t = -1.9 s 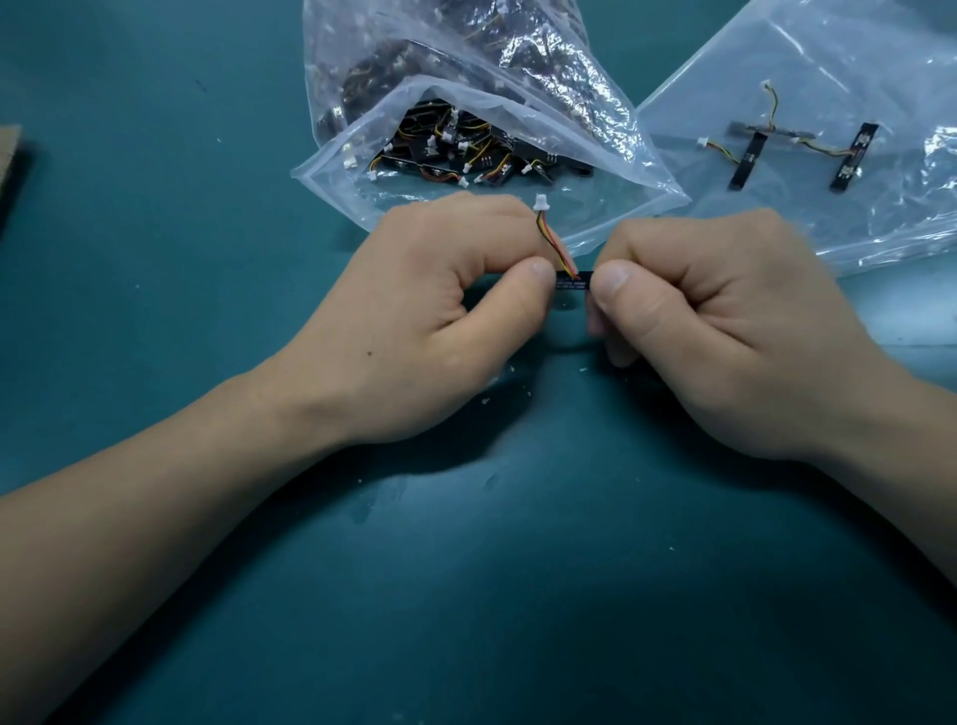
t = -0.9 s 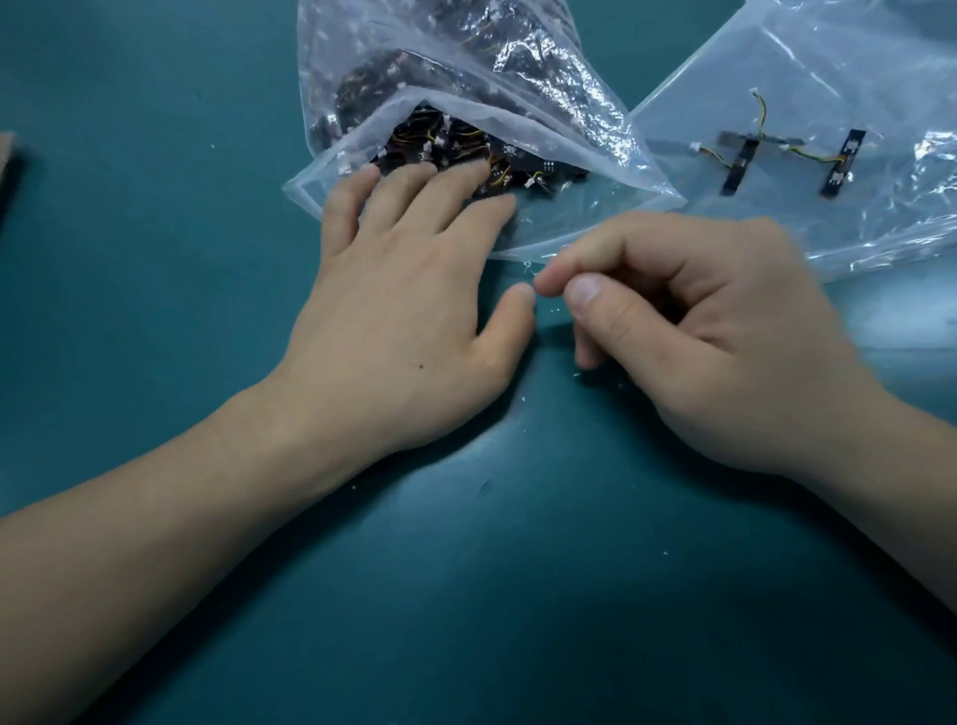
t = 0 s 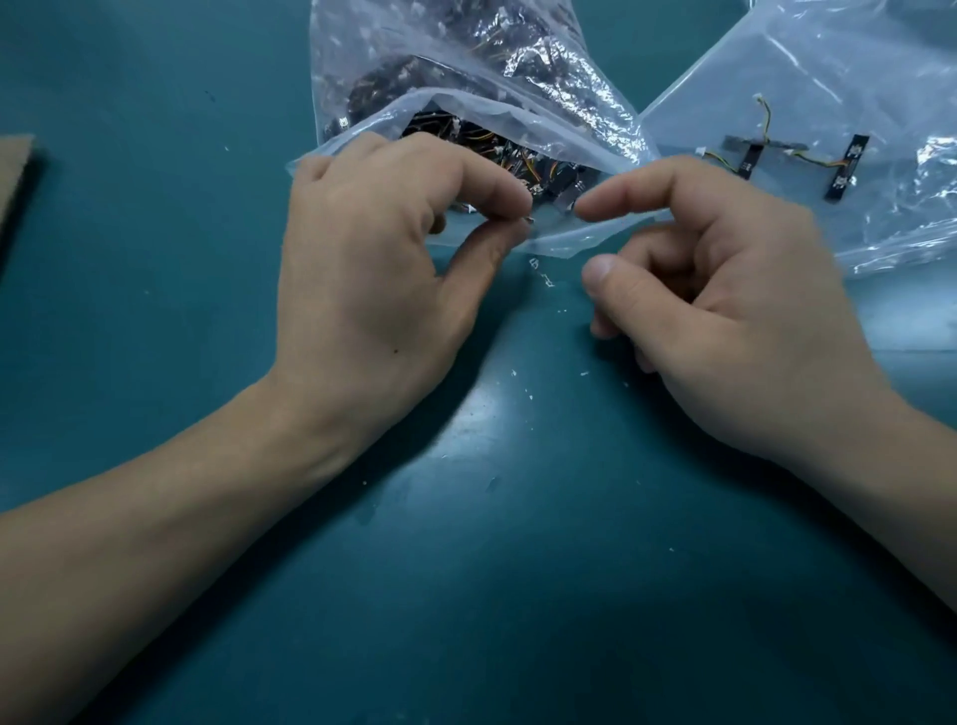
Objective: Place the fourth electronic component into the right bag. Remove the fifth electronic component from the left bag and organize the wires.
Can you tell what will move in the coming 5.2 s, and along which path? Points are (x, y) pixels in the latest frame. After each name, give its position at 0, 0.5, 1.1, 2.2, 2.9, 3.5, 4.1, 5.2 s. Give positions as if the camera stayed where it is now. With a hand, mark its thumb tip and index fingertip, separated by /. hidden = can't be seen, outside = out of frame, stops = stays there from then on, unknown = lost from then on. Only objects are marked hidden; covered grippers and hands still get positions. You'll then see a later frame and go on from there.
black circuit strip with wires and white plug: (528, 220) (576, 229) (571, 245) (576, 239) (580, 250) (579, 250) (573, 256) (566, 249)
left hand: (519, 212)/(512, 203) (535, 228)/(540, 213) (540, 236)/(536, 238) (552, 243)/(546, 220) (559, 254)/(539, 252) (549, 245)/(535, 268) (537, 255)/(525, 277) (536, 243)/(537, 246)
right hand: (591, 264)/(584, 220) (599, 229)/(591, 267) (586, 242)/(575, 270) (614, 233)/(584, 281) (596, 258)/(580, 294) (590, 248)/(569, 287) (588, 257)/(585, 285) (598, 250)/(601, 250)

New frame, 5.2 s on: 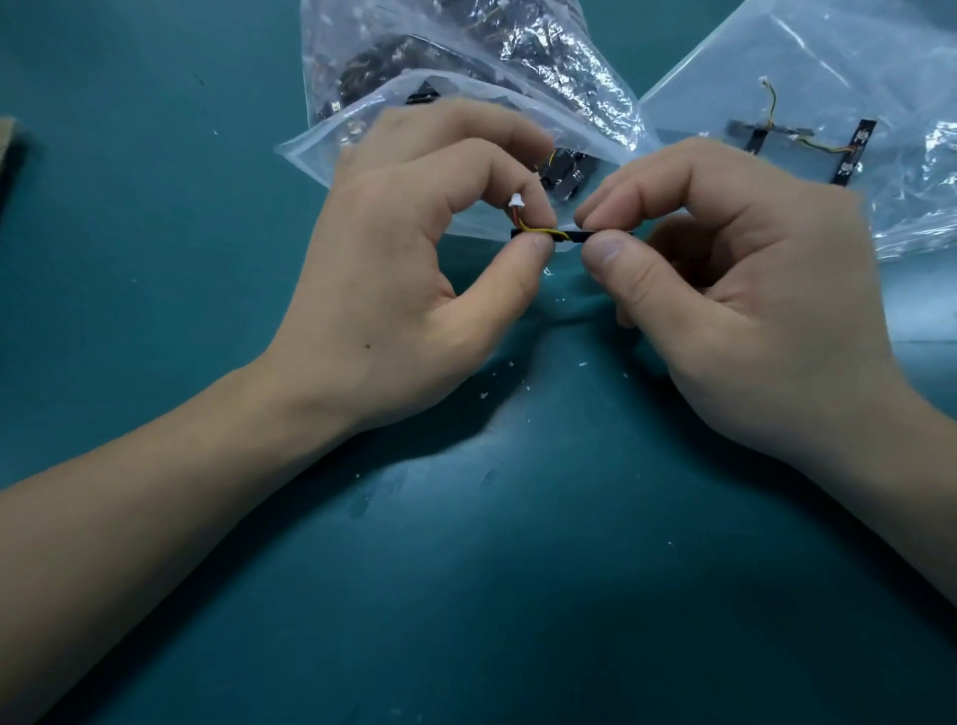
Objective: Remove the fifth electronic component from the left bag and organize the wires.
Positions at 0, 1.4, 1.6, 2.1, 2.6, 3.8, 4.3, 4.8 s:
black circuit strip with wires and white plug: (564, 235) (568, 249) (573, 253) (583, 260) (576, 269) (580, 263) (586, 272) (589, 271)
left hand: (532, 229)/(534, 232) (545, 251)/(546, 260) (550, 252)/(544, 271) (538, 192)/(537, 292) (547, 275)/(541, 301) (515, 256)/(520, 292) (527, 264)/(529, 295) (530, 260)/(529, 295)
right hand: (597, 236)/(600, 236) (588, 283)/(588, 267) (600, 259)/(588, 269) (604, 269)/(596, 298) (592, 292)/(603, 305) (617, 286)/(569, 302) (607, 287)/(571, 286) (610, 284)/(572, 296)

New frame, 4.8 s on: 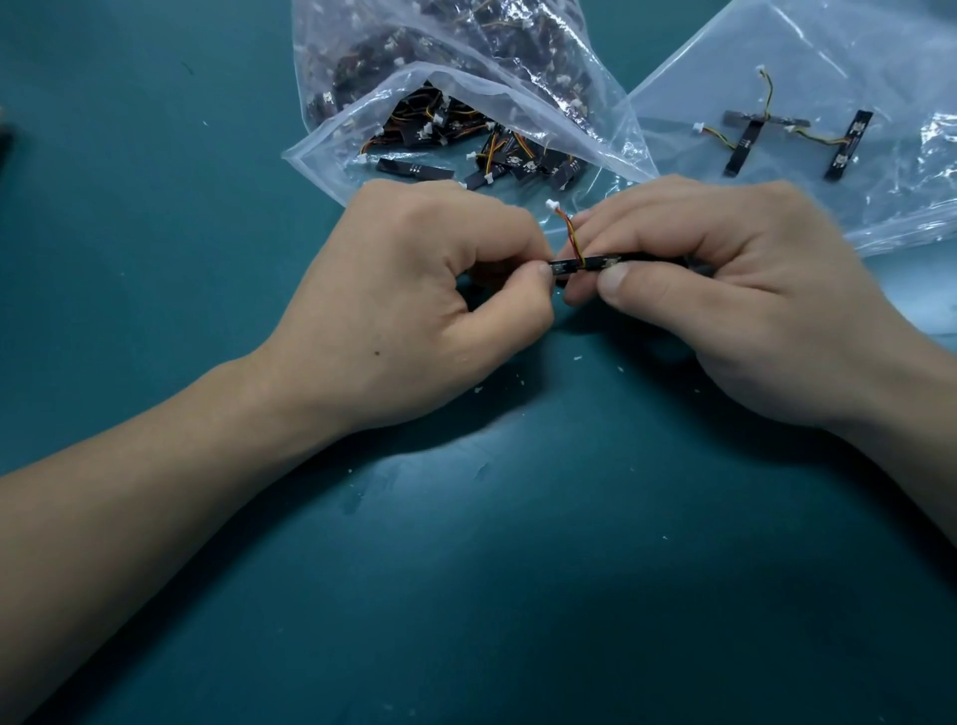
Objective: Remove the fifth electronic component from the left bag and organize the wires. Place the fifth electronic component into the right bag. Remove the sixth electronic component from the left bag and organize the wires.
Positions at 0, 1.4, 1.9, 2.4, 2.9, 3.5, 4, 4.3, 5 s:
black circuit strip with wires and white plug: hidden hidden hidden (467, 143) (468, 125) (528, 164) (591, 176) (586, 199) (592, 234)
black circuit strip with wires and white plug: hidden hidden hidden (496, 163) (514, 133) (543, 163) (572, 193) (574, 214) (480, 149)
left hand: (522, 252)/(521, 289) (518, 253)/(523, 175) (496, 222)/(492, 121) (466, 164)/(478, 136) (485, 135)/(483, 154) (467, 157)/(512, 139) (510, 176)/(529, 178) (540, 221)/(533, 157) (453, 205)/(501, 114)
right hand: (603, 277)/(565, 289) (728, 90)/(679, 267) (581, 256)/(620, 337) (559, 287)/(600, 340) (557, 288)/(583, 336) (557, 288)/(582, 331) (613, 189)/(579, 227) (626, 193)/(591, 269) (639, 205)/(666, 317)

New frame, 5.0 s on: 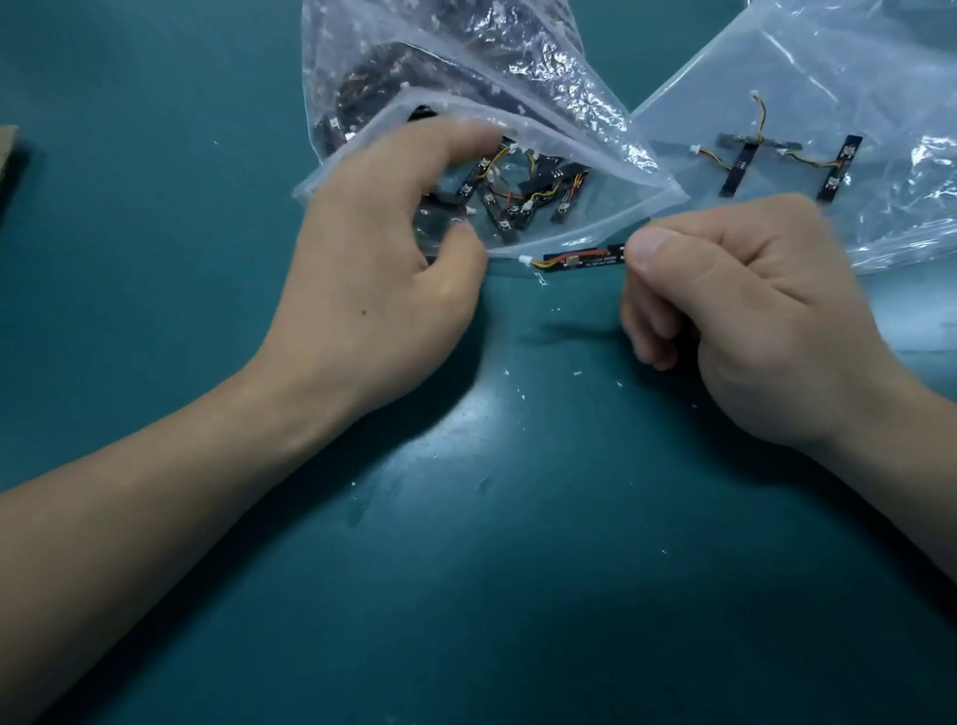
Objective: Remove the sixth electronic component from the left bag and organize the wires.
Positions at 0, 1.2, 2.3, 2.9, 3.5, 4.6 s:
black circuit strip with wires and white plug: (589, 257) (587, 270) (595, 190) (612, 238) (614, 219) (609, 258)
left hand: (454, 226)/(501, 140) (534, 268)/(522, 303) (556, 173)/(536, 213) (581, 224)/(560, 257) (581, 206)/(578, 248) (572, 254)/(572, 297)
right hand: (635, 230)/(662, 339) (621, 242)/(583, 317) (621, 194)/(595, 253) (642, 231)/(630, 281) (646, 210)/(626, 265) (632, 256)/(651, 294)

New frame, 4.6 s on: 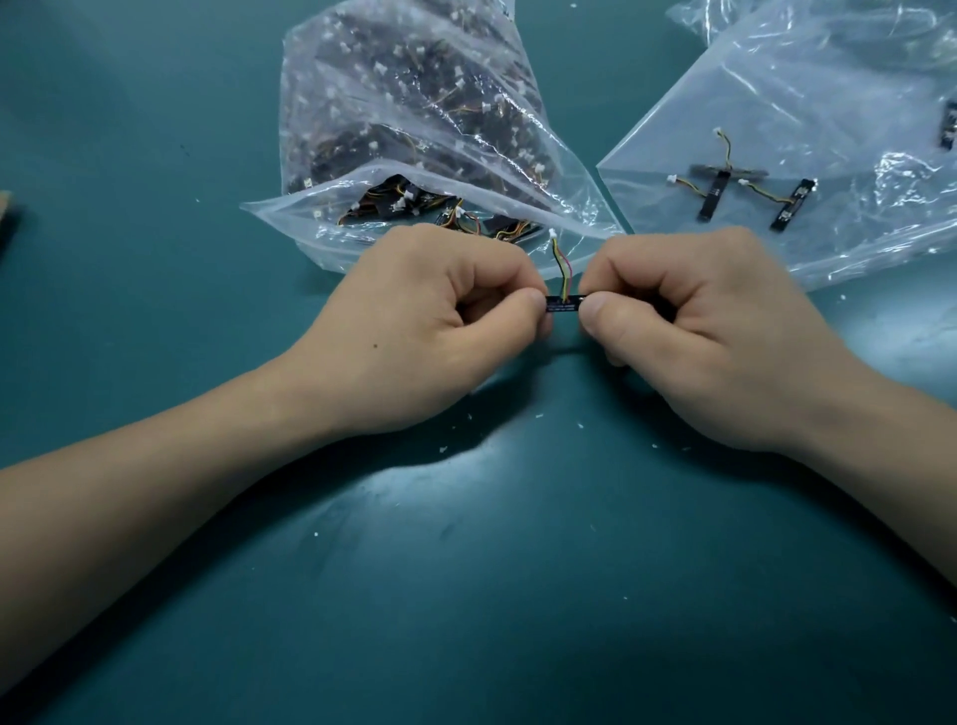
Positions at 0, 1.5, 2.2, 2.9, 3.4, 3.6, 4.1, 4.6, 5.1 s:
black circuit strip with wires and white plug: (565, 303) (563, 310) (547, 289) (547, 296) (549, 305) (556, 319) (695, 172) (637, 237) (710, 128)
left hand: (530, 300)/(531, 342) (539, 314)/(540, 340) (521, 301)/(519, 342) (507, 309)/(479, 365) (510, 307)/(460, 357) (521, 315)/(465, 355) (487, 264)/(514, 268) (505, 293)/(490, 256) (506, 296)/(493, 245)
right hand: (586, 301)/(607, 337) (571, 322)/(563, 347) (568, 301)/(556, 315) (564, 297)/(575, 330) (569, 305)/(572, 339) (579, 311)/(579, 359) (621, 256)/(595, 162) (607, 307)/(605, 346) (618, 287)/(688, 183)

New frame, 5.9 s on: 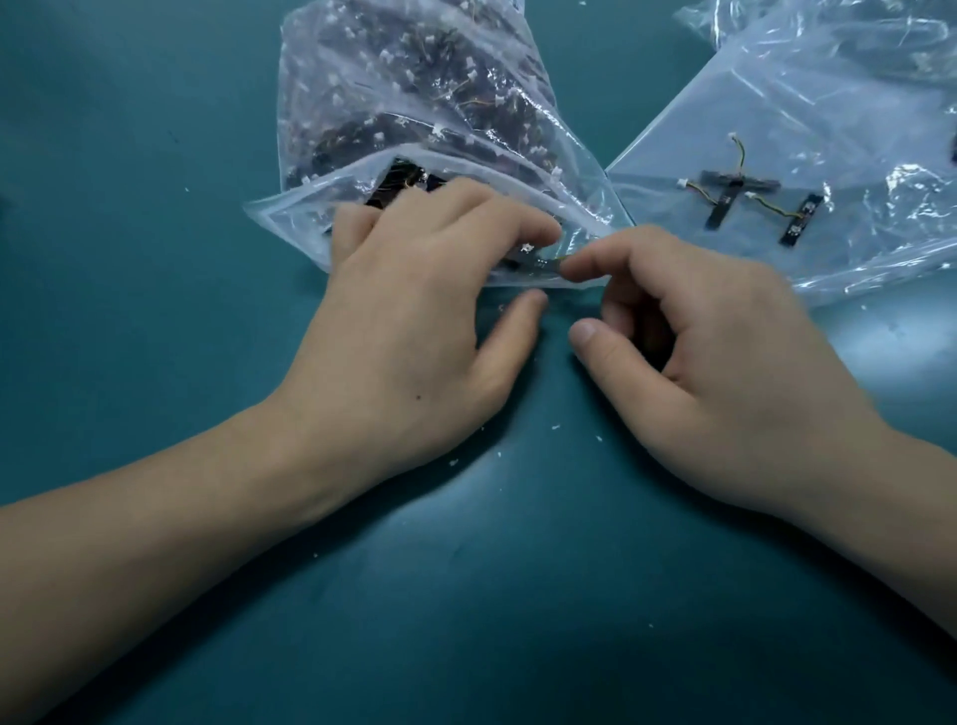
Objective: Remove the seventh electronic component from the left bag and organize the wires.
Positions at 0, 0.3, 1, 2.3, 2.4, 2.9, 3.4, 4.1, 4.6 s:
black circuit strip with wires and white plug: (529, 263) (545, 287) (564, 270) (590, 334) (597, 299) (588, 302) (590, 300) (578, 309) (579, 310)
left hand: (535, 286)/(552, 241) (529, 302)/(547, 259) (531, 253)/(541, 250) (576, 321)/(559, 336) (571, 293)/(558, 323) (547, 302)/(534, 350) (547, 304)/(536, 348) (542, 302)/(521, 352) (540, 302)/(522, 350)
right hand: (584, 325)/(568, 276) (584, 325)/(566, 259) (580, 310)/(564, 290) (618, 298)/(604, 346) (633, 267)/(612, 313) (622, 287)/(591, 347) (615, 293)/(591, 347) (596, 302)/(576, 358) (596, 308)/(584, 370)

